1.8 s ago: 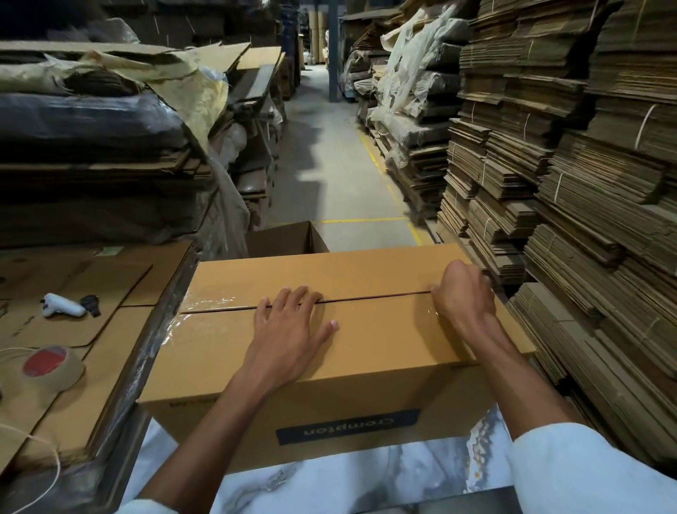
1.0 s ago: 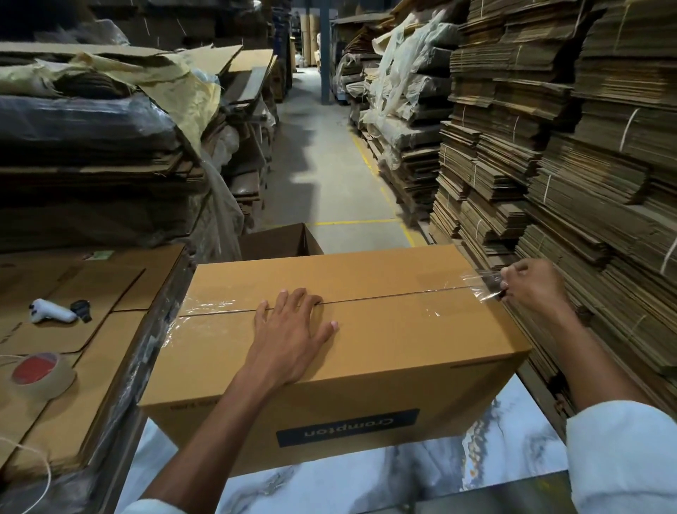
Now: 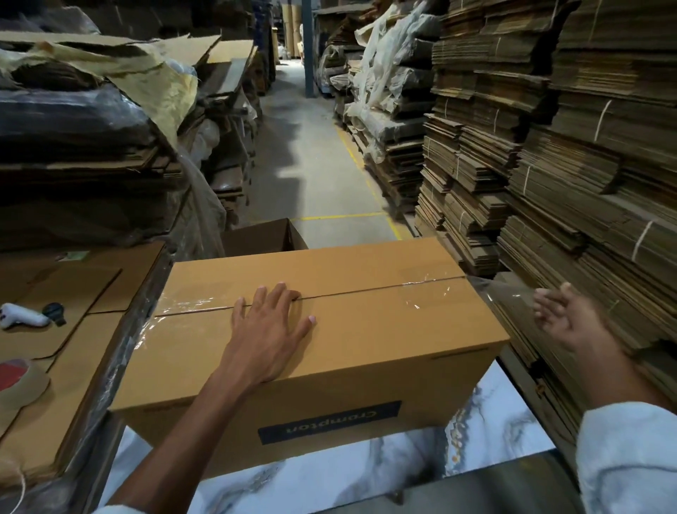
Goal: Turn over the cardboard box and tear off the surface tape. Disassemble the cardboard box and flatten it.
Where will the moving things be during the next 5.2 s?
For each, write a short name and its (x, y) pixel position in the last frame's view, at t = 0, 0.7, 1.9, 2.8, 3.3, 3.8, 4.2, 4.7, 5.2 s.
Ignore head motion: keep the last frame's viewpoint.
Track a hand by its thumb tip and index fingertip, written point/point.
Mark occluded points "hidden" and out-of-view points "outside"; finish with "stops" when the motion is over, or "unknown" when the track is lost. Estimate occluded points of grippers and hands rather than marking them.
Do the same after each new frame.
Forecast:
brown Crompton cardboard box: (312, 344) (308, 345) (302, 321) (317, 319) (310, 317) (327, 309) (330, 312) (331, 309) (333, 306)
left hand: (310, 313)/(299, 292) (218, 276)/(194, 262) (282, 353)/(250, 294) (303, 306)/(274, 312) (315, 323)/(324, 324) (323, 351)/(335, 337) (316, 359)/(328, 339) (323, 352)/(334, 330) (337, 342)/(347, 324)
right hand: (560, 288)/(539, 294) (285, 393)/(277, 356) (380, 280)/(377, 255) (399, 281)/(399, 257) (391, 331)/(393, 331) (346, 342)/(339, 338) (346, 330)/(341, 343) (335, 353)/(336, 344) (346, 338)/(348, 336)

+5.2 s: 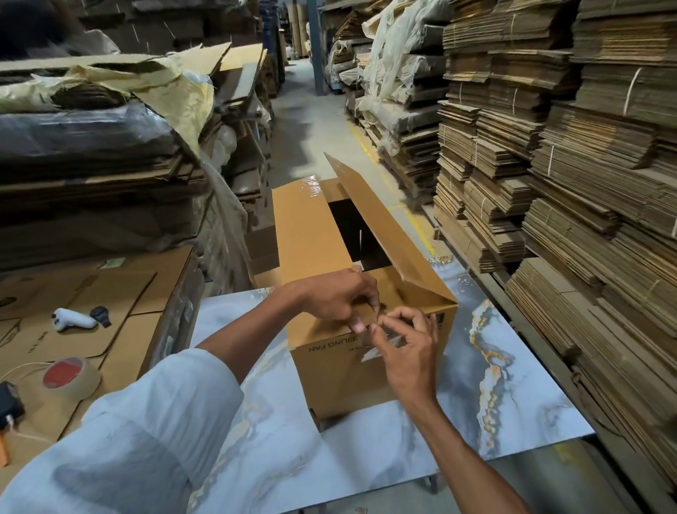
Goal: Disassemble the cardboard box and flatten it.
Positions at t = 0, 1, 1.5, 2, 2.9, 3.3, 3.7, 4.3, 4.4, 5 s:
brown Crompton cardboard box: (360, 295) (353, 291) (360, 291) (351, 292) (373, 304) (359, 291) (360, 291) (361, 287) (363, 288) (343, 293)
left hand: (365, 329)/(374, 312) (304, 301)/(317, 265) (326, 272)/(332, 238) (275, 257)/(265, 235) (303, 282)/(295, 279) (225, 260)/(244, 256) (208, 263)/(242, 240) (208, 253)/(243, 241) (210, 253)/(245, 237) (223, 262)/(234, 268)
right hand: (374, 324)/(376, 323) (410, 304)/(406, 310) (351, 304)/(351, 296) (474, 236)/(506, 194) (367, 271)/(354, 264) (352, 269)/(344, 253) (421, 242)/(428, 244) (515, 187)/(514, 186) (519, 190)/(518, 189) (391, 238)/(391, 236)

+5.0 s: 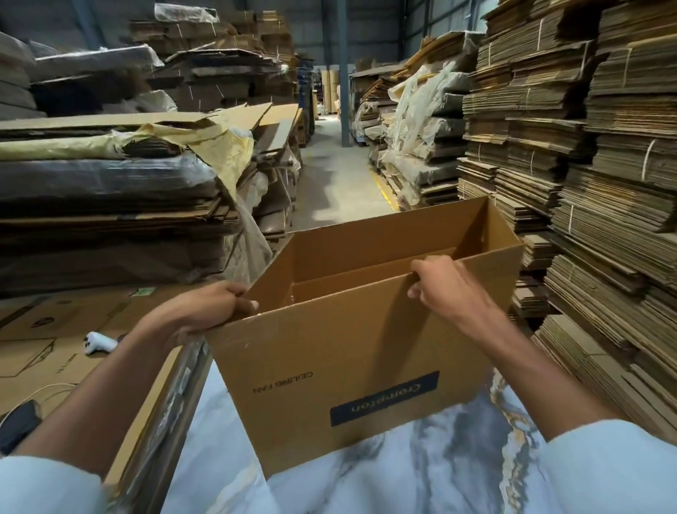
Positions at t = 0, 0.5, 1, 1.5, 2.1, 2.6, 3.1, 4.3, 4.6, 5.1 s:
brown Crompton cardboard box: (365, 339) (353, 343) (348, 339) (355, 337) (351, 367) (193, 369) hidden outside outside outside
left hand: (257, 302)/(266, 308) (285, 331)/(300, 341) (278, 387)/(278, 387) (302, 367)/(297, 364) (283, 408)/(282, 395) outside/(101, 513) unknown
right hand: (412, 289)/(413, 287) (382, 292)/(359, 265) (347, 304)/(356, 313) (350, 411)/(335, 423) (381, 402)/(386, 388) (257, 418)/(259, 407) unknown

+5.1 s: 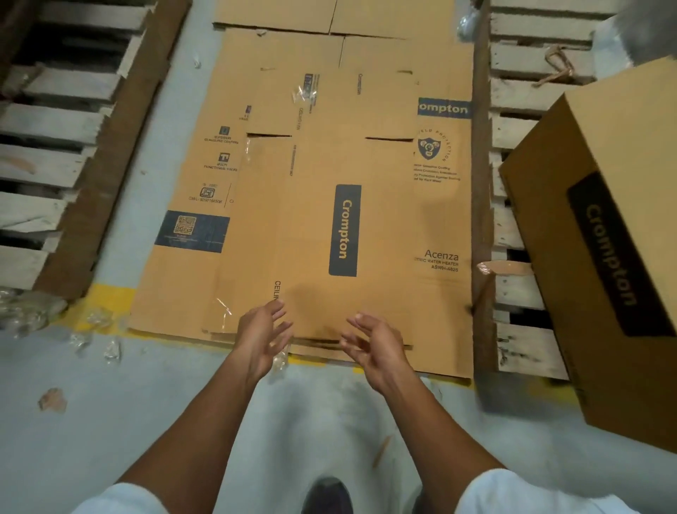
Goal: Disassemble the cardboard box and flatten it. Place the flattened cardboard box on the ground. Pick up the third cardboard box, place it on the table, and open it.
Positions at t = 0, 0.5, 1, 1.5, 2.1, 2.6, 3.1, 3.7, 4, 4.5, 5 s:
brown Crompton cardboard box: (608, 249) (608, 249) (613, 249) outside hidden hidden hidden hidden hidden hidden hidden
left hand: (282, 305)/(285, 304) outside outside/(664, 354) unknown
right hand: (356, 322)/(354, 316) outside outside unknown

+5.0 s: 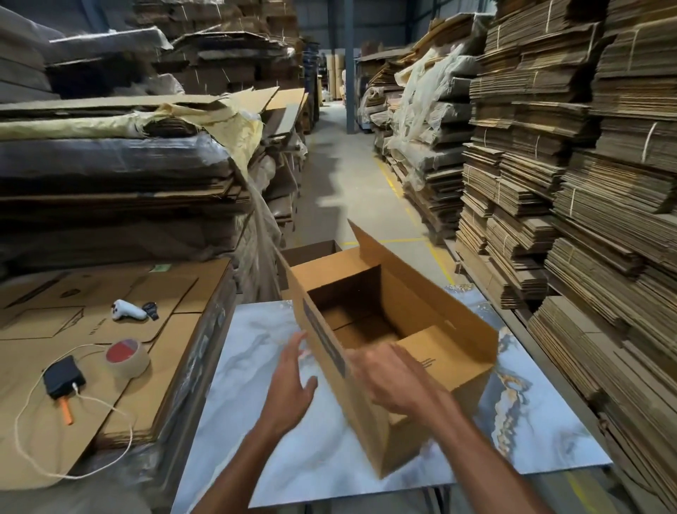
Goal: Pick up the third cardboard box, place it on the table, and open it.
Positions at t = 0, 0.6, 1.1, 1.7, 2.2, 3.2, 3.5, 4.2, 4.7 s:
brown Crompton cardboard box: (386, 344) (388, 352) (391, 355) (384, 359) (378, 351) (386, 352) (384, 326) (382, 365) (382, 355)
left hand: (321, 379)/(308, 332) (356, 326)/(340, 337) (320, 361)/(315, 345) (255, 323)/(259, 306) (254, 329)/(259, 306) (266, 385)/(270, 367) (258, 335)/(260, 323) (227, 396)/(248, 402) (222, 364)/(242, 364)
right hand: (358, 360)/(350, 363) (387, 348)/(385, 337) (373, 370)/(367, 360) (366, 336)/(378, 360) (462, 340)/(462, 340) (519, 391)/(509, 380) (518, 365)/(517, 327) (548, 346)/(524, 357) (529, 359)/(519, 349)

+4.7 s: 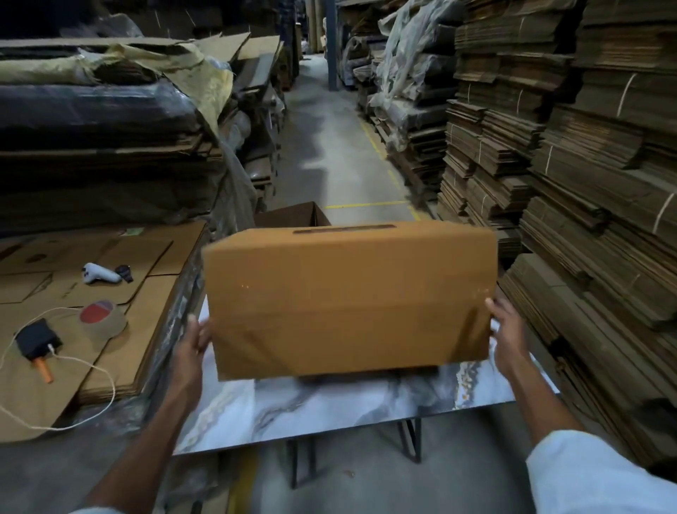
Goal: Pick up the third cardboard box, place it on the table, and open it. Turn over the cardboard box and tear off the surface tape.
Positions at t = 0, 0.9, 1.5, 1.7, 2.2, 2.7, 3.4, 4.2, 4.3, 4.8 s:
brown Crompton cardboard box: (351, 302) (376, 295) (374, 292) (371, 292) (368, 295) (362, 298) (380, 293) (385, 289) (386, 288) (375, 290)
clear packing tape strip: (251, 249) (251, 249) (251, 249) (251, 249) (251, 249) (222, 245) (238, 241) (302, 239) (296, 241) (234, 240)
left hand: (193, 314)/(215, 315) (249, 268)/(237, 236) (277, 249)/(289, 242) (276, 248)/(286, 245) (274, 250)/(278, 251) (254, 250)/(263, 253) (254, 261)/(251, 241) (266, 262)/(265, 272) (269, 262)/(264, 270) (216, 255)/(222, 262)
right hand: (488, 302)/(481, 293) (319, 279)/(319, 260) (319, 278)/(318, 260) (318, 279)/(318, 259) (318, 280)/(318, 260) (318, 281)/(318, 257) (275, 257)/(273, 264) (290, 252)/(279, 246) (297, 248)/(284, 242) (281, 260)/(276, 253)

